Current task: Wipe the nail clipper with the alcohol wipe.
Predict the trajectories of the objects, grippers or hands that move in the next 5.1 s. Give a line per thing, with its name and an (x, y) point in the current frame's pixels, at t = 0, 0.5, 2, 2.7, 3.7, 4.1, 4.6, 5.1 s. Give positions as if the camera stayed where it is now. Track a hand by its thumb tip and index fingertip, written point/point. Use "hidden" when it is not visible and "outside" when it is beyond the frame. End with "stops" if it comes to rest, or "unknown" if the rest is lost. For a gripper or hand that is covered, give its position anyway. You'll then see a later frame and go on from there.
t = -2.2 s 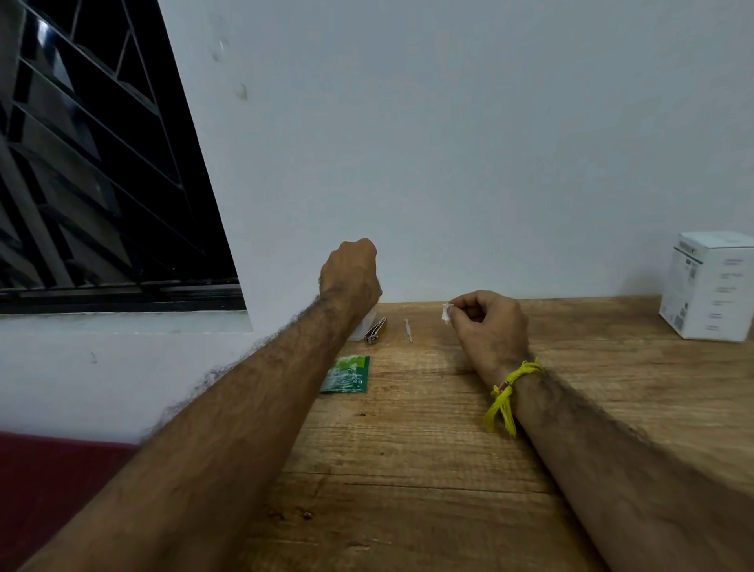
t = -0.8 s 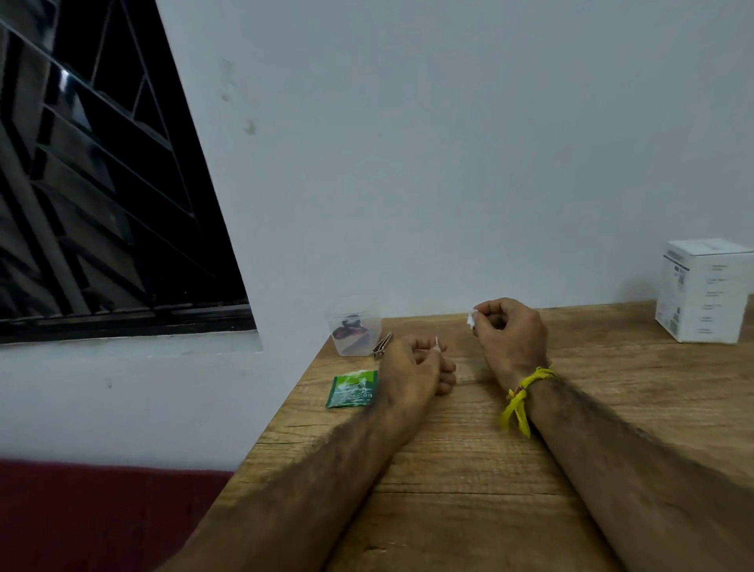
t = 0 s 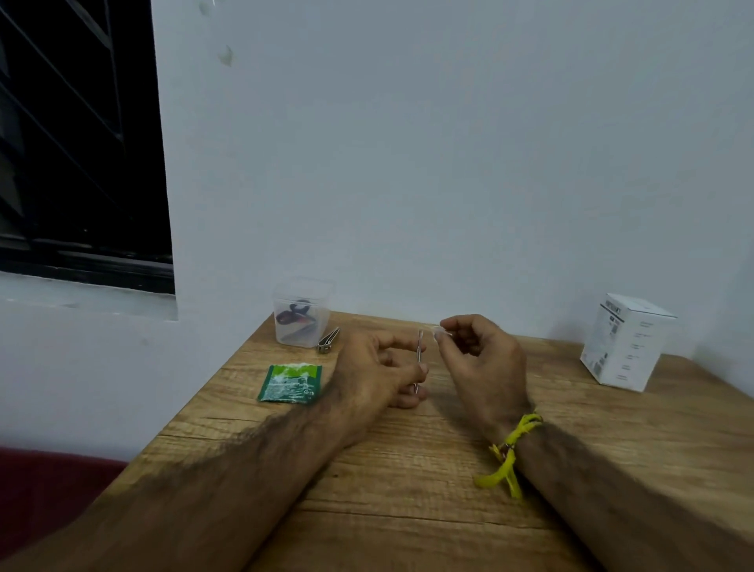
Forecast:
small white alcohol wipe: (438, 333) (419, 332) (420, 339) (418, 345) (407, 360) (409, 363) (407, 372) (409, 384)
left hand: (429, 371)/(426, 348) (433, 370)/(428, 351) (429, 384)/(425, 347) (427, 380)/(419, 335) (410, 342)/(404, 347) stops
right hand: (440, 335)/(442, 329) (430, 341)/(426, 338) (430, 346)/(424, 343) (428, 353)/(420, 349) (419, 367)/(411, 367) (417, 373)/(409, 368) (420, 379)/(414, 379) (418, 389)/(416, 388)

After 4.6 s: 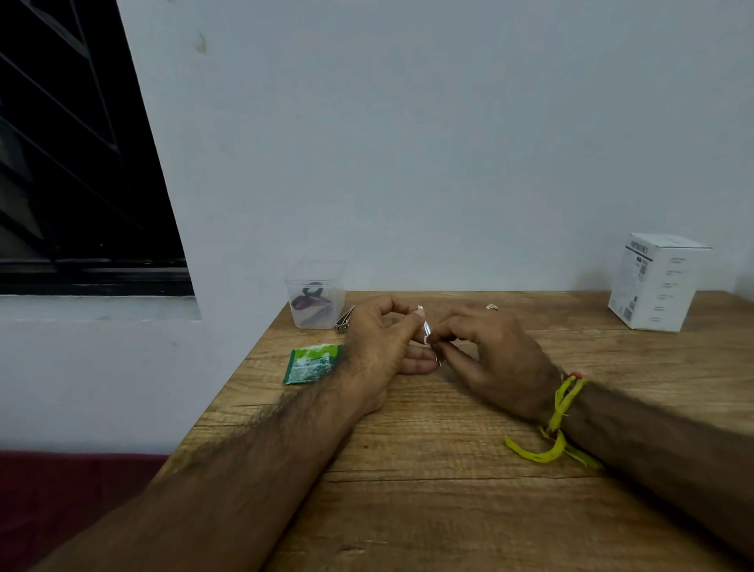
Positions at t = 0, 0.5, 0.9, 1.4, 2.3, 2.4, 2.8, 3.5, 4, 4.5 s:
small white alcohol wipe: (426, 340) (430, 351) (428, 353) (431, 361) (457, 307) (457, 308) (450, 306) (449, 312) (452, 309) (446, 319)
thin metal manicure tool: (429, 336) (431, 338) (428, 340) (428, 338) (435, 327) (433, 328) (455, 339) (457, 344) stops
left hand: (426, 311)/(422, 316) (430, 312)/(425, 317) (422, 312)/(419, 317) (421, 311)/(420, 317) (447, 326)/(445, 318) (445, 329)/(448, 319) (463, 335)/(462, 330) (464, 352)/(461, 339) (463, 354)/(461, 340) (465, 350)/(451, 320)
right hand: (440, 346)/(434, 346) (440, 355)/(438, 354) (439, 362)/(433, 361) (444, 369)/(438, 369) (470, 315)/(463, 311) (470, 316)/(464, 312) (463, 314)/(458, 311) (461, 318)/(455, 316) (464, 314)/(458, 313) (459, 324)/(453, 322)

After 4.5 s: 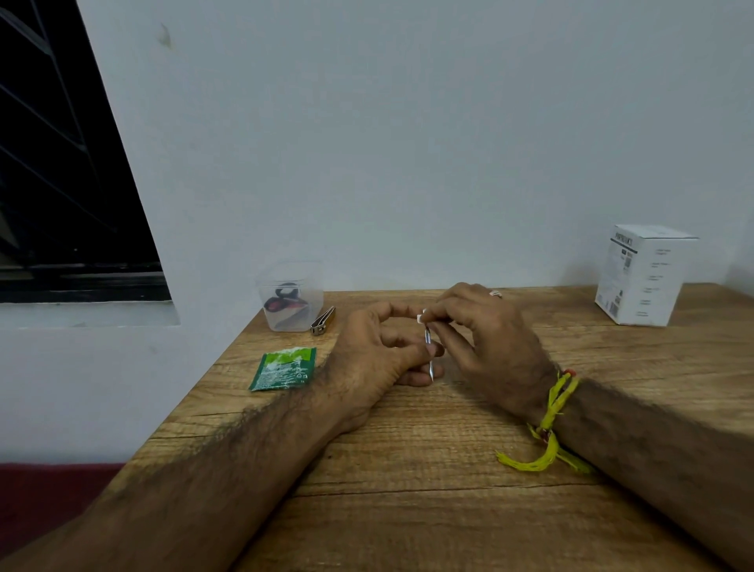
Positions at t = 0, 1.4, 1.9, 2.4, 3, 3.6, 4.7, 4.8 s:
small white alcohol wipe: (421, 318) (412, 347) (410, 355) (410, 361) (406, 376) (408, 380) (373, 288) (386, 286)
thin metal manicure tool: (429, 347) (420, 353) (415, 352) (413, 347) (407, 347) (404, 345) (305, 247) (264, 244)
left hand: (439, 351)/(426, 319) (412, 318)/(408, 322) (406, 317)/(403, 323) (403, 316)/(402, 321) (397, 315)/(395, 321) (391, 314)/(391, 318) (288, 257)/(293, 238) (249, 248)/(253, 231)
right hand: (434, 324)/(428, 322) (424, 355)/(418, 349) (422, 362)/(418, 358) (420, 372)/(416, 371) (417, 383)/(412, 384) (421, 388)/(413, 389) (382, 290)/(377, 288) (393, 288)/(388, 285)

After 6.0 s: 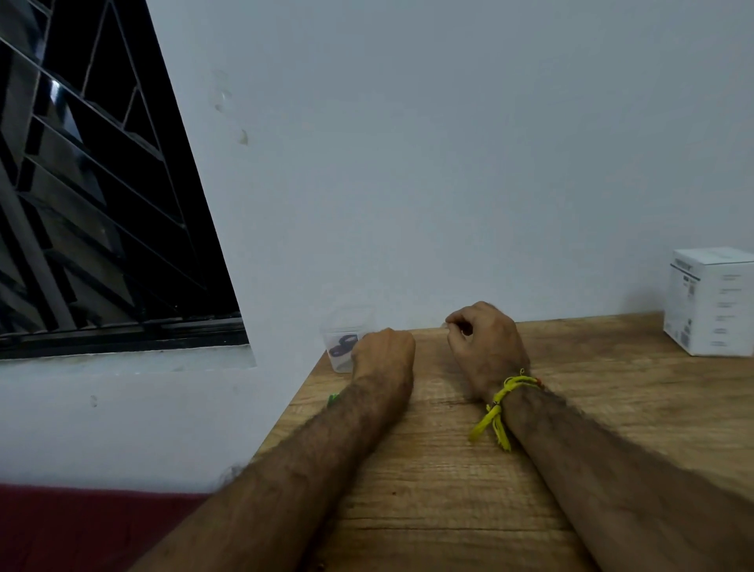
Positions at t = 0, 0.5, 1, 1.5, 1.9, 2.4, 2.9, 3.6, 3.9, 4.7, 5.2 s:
small white alcohol wipe: (445, 326) (456, 318) (481, 313) (471, 317) (462, 324) (481, 341) (486, 340) (480, 354) (484, 347) (466, 339) (457, 355)
silver and yellow nail clipper: (409, 359) (429, 357) (455, 370) (439, 364) (449, 369) (464, 377) (463, 377) (456, 373) (457, 373) (467, 380) (463, 384)
left hand: (391, 359)/(396, 347) (414, 360)/(412, 350) (444, 361)/(436, 350) (439, 350)/(440, 343) (452, 369)/(453, 355) (469, 375)/(469, 368) (471, 378)/(469, 371) (470, 371)/(463, 365) (471, 371)/(462, 359) (478, 384)/(475, 360) (478, 384)/(475, 362)
right hand: (450, 326)/(447, 326) (463, 319)/(459, 318) (488, 313)/(481, 311) (478, 316)/(474, 316) (470, 324)/(465, 326) (487, 336)/(484, 336) (490, 334)/(491, 336) (485, 346)/(480, 346) (491, 339)/(487, 337) (478, 344)/(474, 344) (475, 360)/(465, 357)

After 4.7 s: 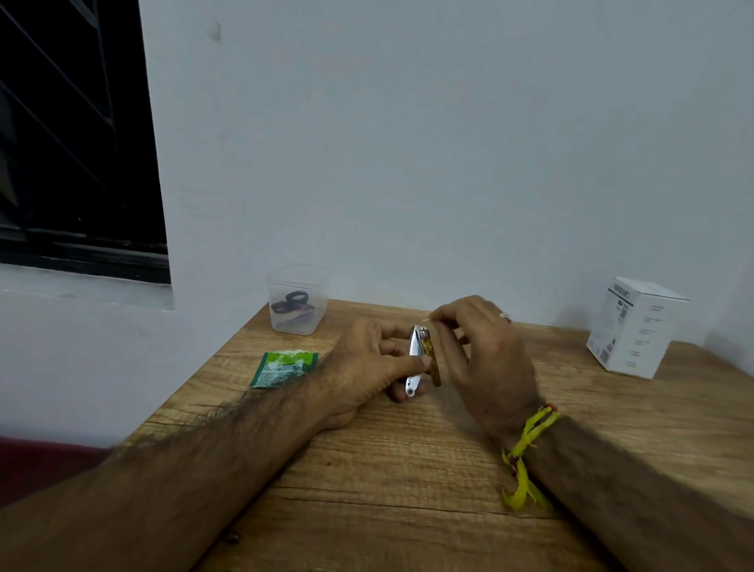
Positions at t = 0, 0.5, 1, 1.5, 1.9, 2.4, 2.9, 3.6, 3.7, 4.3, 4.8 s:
small white alcohol wipe: (429, 318) (415, 332) (419, 336) (419, 343) (419, 348) (419, 351) (424, 355) (426, 364) (424, 370) (428, 372) (438, 365)
silver and yellow nail clipper: (418, 360) (414, 363) (413, 362) (413, 360) (412, 359) (410, 359) (412, 358) (410, 358) (410, 358) (406, 354) (400, 347)
left hand: (430, 365)/(431, 341) (430, 364)/(430, 343) (430, 367)/(429, 346) (427, 368)/(428, 344) (425, 370)/(426, 341) (419, 368)/(420, 340) (419, 369)/(421, 344) (416, 368)/(422, 343) (416, 367)/(422, 343) (412, 363)/(413, 337) (407, 353)/(403, 332)
right hand: (439, 325)/(435, 325) (432, 340)/(423, 336) (434, 343)/(426, 340) (432, 349)/(422, 345) (436, 352)/(425, 345) (432, 356)/(423, 352) (435, 361)/(427, 360) (438, 370)/(426, 369) (437, 375)/(426, 373) (439, 377)/(424, 372) (450, 362)/(440, 361)

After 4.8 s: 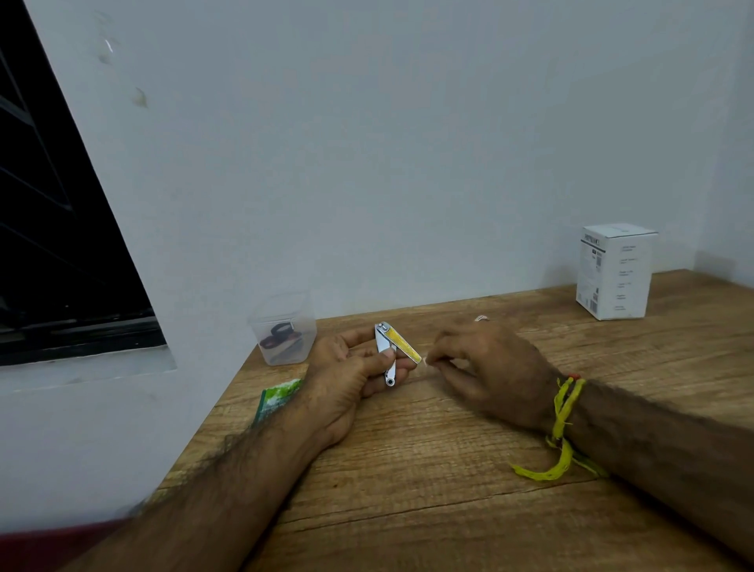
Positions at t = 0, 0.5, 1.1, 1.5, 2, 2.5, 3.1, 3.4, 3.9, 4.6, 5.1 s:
small white alcohol wipe: (425, 361) (417, 357) (465, 299) (447, 305) (416, 331) (443, 310) (437, 304) (430, 307) (428, 318) stops
silver and yellow nail clipper: (389, 351) (397, 348) (418, 354) (423, 361) (426, 366) (430, 364) (434, 367) stops
left hand: (395, 356)/(389, 336) (405, 353)/(396, 320) (432, 377)/(421, 336) (436, 388)/(426, 352) (442, 395)/(433, 351) (442, 399)/(438, 352) (444, 403)/(445, 360) (444, 407)/(445, 359) (442, 410)/(447, 365) stops
right hand: (436, 355)/(426, 357) (417, 354)/(416, 355) (469, 296)/(468, 294) (455, 307)/(450, 304) (435, 328)/(425, 324) (452, 307)/(447, 303) (449, 307)/(444, 310) (444, 311)/(438, 310) stops

